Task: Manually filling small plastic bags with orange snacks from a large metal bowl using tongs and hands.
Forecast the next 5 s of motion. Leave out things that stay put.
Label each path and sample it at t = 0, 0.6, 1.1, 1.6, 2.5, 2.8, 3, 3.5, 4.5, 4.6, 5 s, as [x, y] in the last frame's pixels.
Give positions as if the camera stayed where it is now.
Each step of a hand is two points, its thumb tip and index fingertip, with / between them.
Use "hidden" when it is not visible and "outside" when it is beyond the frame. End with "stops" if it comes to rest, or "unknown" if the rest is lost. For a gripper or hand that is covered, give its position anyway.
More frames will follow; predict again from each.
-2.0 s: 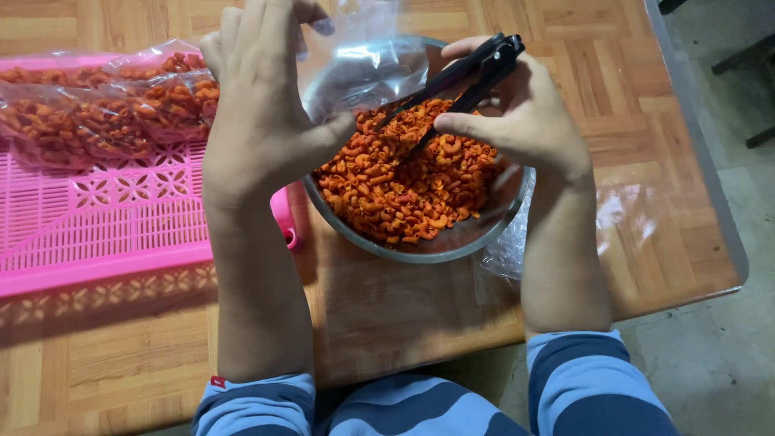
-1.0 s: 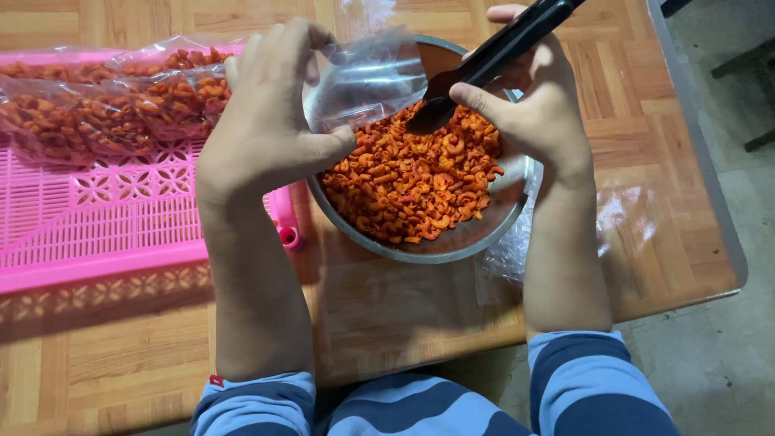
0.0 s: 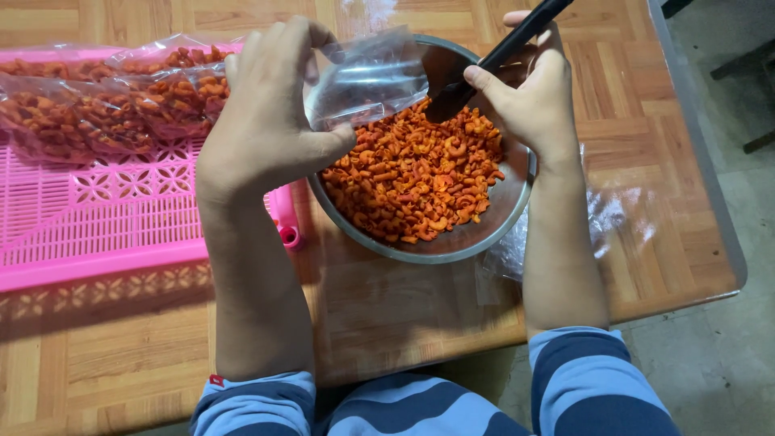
black kitchen tongs: [501, 53] [506, 52] [531, 42] [564, 33] [599, 27] [598, 28] [598, 28] [593, 29] [599, 28] stops
small clear plastic bag: [368, 79] [369, 80] [373, 79] [384, 74] [389, 73] stops
left hand: [342, 127]/[335, 62] [344, 131]/[335, 63] [345, 129]/[337, 64] [352, 124]/[347, 59] [366, 115]/[354, 49] [364, 114]/[355, 51] [364, 115]/[354, 50] [362, 115]/[351, 52] [369, 118]/[357, 56] stops
right hand: [469, 73]/[504, 26] [472, 74]/[504, 33] [492, 56]/[538, 12] [525, 38]/[578, 26] [590, 19]/[636, 29] [582, 21]/[633, 29] [582, 19]/[622, 28] [576, 22]/[619, 31] [587, 20]/[633, 26] [586, 20]/[633, 27] [583, 20]/[623, 28]

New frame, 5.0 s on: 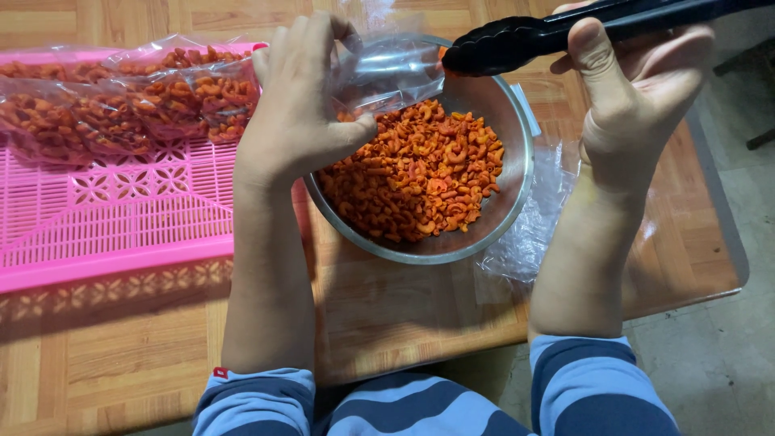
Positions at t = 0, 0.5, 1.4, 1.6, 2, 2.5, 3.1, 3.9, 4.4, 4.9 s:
black kitchen tongs: [596, 24] [595, 24] [596, 24] [600, 23] [600, 23] [601, 22] [603, 22] [604, 22] [617, 23] [624, 30]
small clear plastic bag: [386, 73] [386, 73] [384, 73] [385, 73] [386, 73] [386, 73] [391, 75] [396, 75] [395, 72] [412, 81]
left hand: [365, 116]/[352, 52] [366, 117]/[352, 53] [364, 118]/[350, 55] [366, 117]/[352, 54] [366, 117]/[352, 56] [366, 118]/[353, 54] [375, 120]/[358, 56] [377, 122]/[362, 55] [375, 120]/[361, 55] [391, 128]/[384, 59]
right hand: [578, 16]/[619, 24] [580, 17]/[628, 26] [580, 16]/[621, 26] [586, 18]/[640, 20] [584, 17]/[639, 27] [586, 17]/[644, 21] [587, 20]/[649, 23] [587, 17]/[647, 27] [614, 16]/[675, 18] [622, 25]/outside

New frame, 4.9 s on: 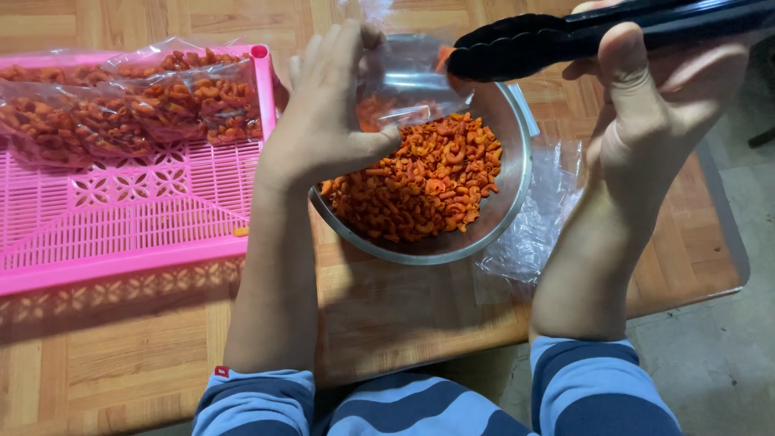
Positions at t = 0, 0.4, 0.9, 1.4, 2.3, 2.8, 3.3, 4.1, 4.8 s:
black kitchen tongs: [620, 30] [616, 55] [612, 29] [496, 66] [497, 65] [533, 48] [619, 25] [604, 47] [605, 34]
small clear plastic bag: [409, 82] [437, 103] [402, 74] [401, 75] [402, 75] [400, 74] [399, 73] [421, 91] [394, 74]
left hand: [389, 129]/[382, 60] [419, 148]/[419, 94] [380, 117]/[368, 73] [379, 121]/[367, 70] [378, 121]/[371, 68] [373, 120]/[368, 67] [378, 118]/[367, 71] [409, 135]/[398, 88] [381, 118]/[374, 72]
right hand: [618, 26]/outside [612, 61]/outside [601, 34]/[676, 17] [469, 95]/[494, 46] [464, 97]/[490, 51] [491, 70]/[532, 24] [610, 17]/[681, 12] [565, 64]/outside [581, 34]/outside

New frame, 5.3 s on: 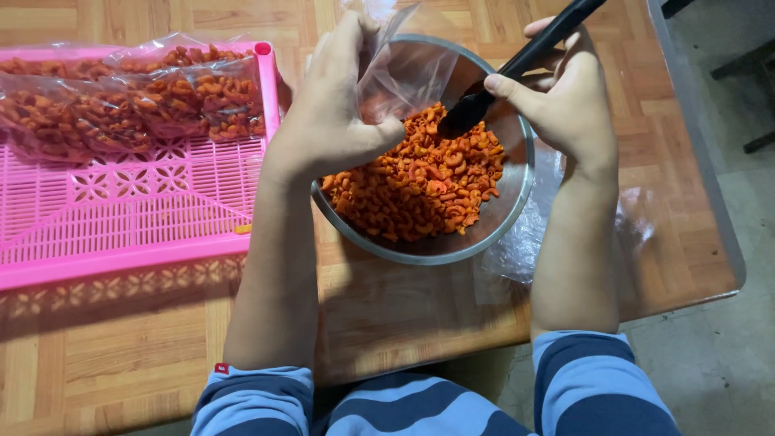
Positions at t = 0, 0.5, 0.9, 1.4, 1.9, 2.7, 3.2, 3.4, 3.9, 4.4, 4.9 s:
black kitchen tongs: [518, 63] [501, 69] [502, 64] [500, 66] [515, 58] [516, 58] [500, 65] [501, 65] [498, 65] [505, 59] [509, 58]
right hand: [490, 82]/[528, 38] [472, 89]/[504, 45] [472, 87]/[503, 48] [470, 91]/[499, 52] [481, 83]/[512, 46] [482, 81]/[514, 43] [470, 91]/[504, 46] [470, 90]/[503, 46] [467, 88]/[501, 47] [470, 81]/[502, 47] [476, 78]/[508, 44]

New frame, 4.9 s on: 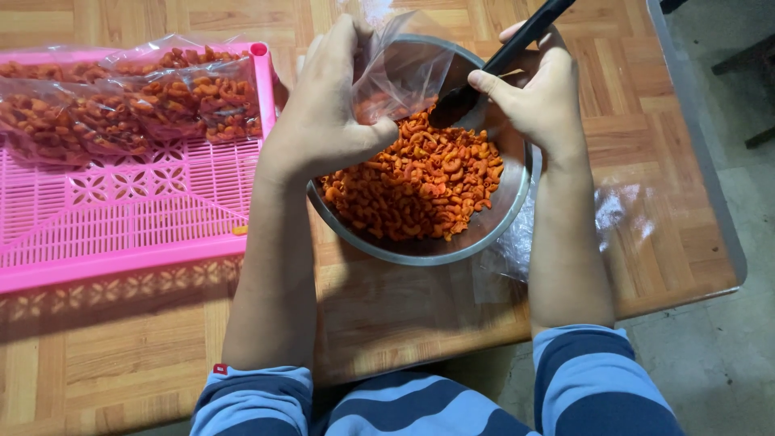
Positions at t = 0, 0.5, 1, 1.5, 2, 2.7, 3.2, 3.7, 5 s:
black kitchen tongs: [505, 56] [502, 58] [500, 61] [525, 50] [586, 34] [631, 39] [609, 66] [645, 30] [507, 70]
small clear plastic bag: [397, 73] [398, 72] [399, 72] [399, 74] [408, 76] [412, 74] [425, 88] [414, 78] [412, 78]
left hand: [384, 118]/[372, 67] [384, 119]/[371, 70] [385, 119]/[376, 65] [386, 119]/[372, 72] [393, 123]/[378, 73] [397, 120]/[372, 75] [415, 133]/[403, 84] [398, 121]/[384, 73] [397, 121]/[383, 72]
right hand: [472, 77]/[504, 42] [471, 82]/[502, 45] [467, 85]/[497, 49] [487, 66]/[525, 31] [566, 25]/[614, 27] [655, 36]/[689, 11] [544, 88]/[629, 24] [688, 38]/outside [476, 99]/[502, 58]

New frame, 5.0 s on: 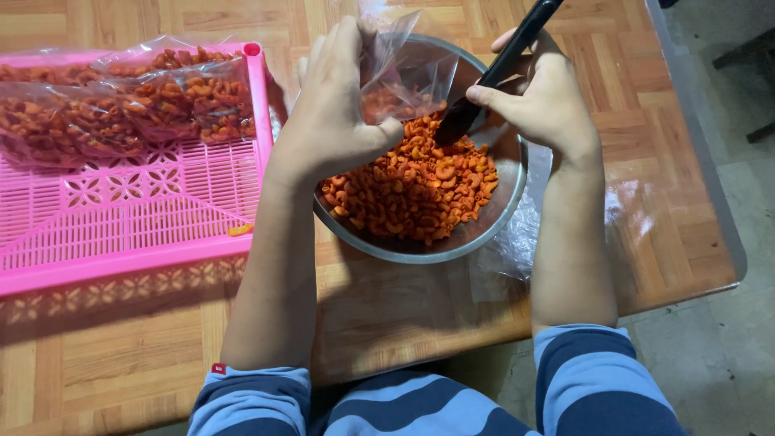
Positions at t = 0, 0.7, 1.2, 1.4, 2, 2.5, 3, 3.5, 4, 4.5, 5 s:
black kitchen tongs: [500, 67] [497, 66] [495, 68] [495, 67] [539, 46] [608, 31] [613, 55] [591, 64] [622, 65] [516, 172] [504, 158]
small clear plastic bag: [403, 75] [401, 75] [402, 74] [400, 75] [403, 76] [402, 75] [417, 82] [424, 92] [405, 72] [411, 79] [416, 97]
left hand: [389, 119]/[373, 70] [386, 119]/[371, 68] [386, 119]/[372, 67] [384, 119]/[370, 67] [388, 121]/[373, 70] [386, 117]/[363, 73] [396, 122]/[381, 73] [410, 136]/[404, 87] [384, 113]/[367, 66] [394, 119]/[378, 69] [398, 146]/[392, 78]
right hand: [470, 96]/[496, 54] [468, 95]/[495, 57] [465, 97]/[487, 60] [467, 96]/[490, 59] [503, 58]/[549, 20] [598, 19]/[673, 11] [606, 54]/[653, 14] [513, 88]/[598, 31] [625, 103]/[681, 16] [455, 226]/[466, 148] [441, 209]/[464, 134]

